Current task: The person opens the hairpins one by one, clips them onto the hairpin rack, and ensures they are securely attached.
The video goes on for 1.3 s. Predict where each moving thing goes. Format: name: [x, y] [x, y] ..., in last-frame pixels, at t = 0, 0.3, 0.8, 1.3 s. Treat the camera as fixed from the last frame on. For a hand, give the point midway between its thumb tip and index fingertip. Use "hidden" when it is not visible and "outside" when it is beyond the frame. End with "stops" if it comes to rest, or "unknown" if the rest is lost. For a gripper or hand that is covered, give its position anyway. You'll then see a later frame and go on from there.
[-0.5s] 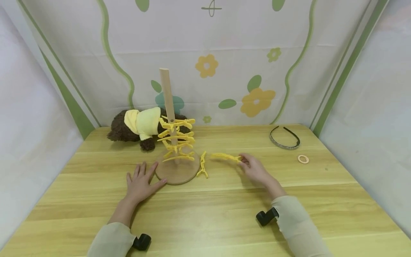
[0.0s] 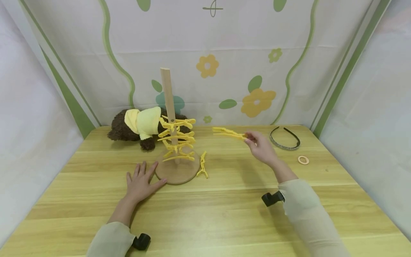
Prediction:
yellow alligator hair clip: [229, 133] [224, 118] [203, 110] hidden
right hand: [244, 137] [239, 123] [218, 112] unknown

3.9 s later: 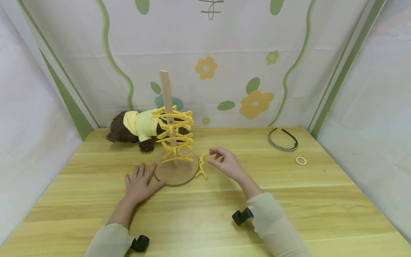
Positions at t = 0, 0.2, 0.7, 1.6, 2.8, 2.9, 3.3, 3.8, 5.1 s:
yellow alligator hair clip: [201, 166] [201, 166] [201, 166] [205, 164] [214, 161] [214, 160] [224, 142] [223, 113] hidden
right hand: [207, 156] [206, 165] [203, 177] [211, 172] [221, 167] [223, 165] [234, 147] [237, 117] unknown

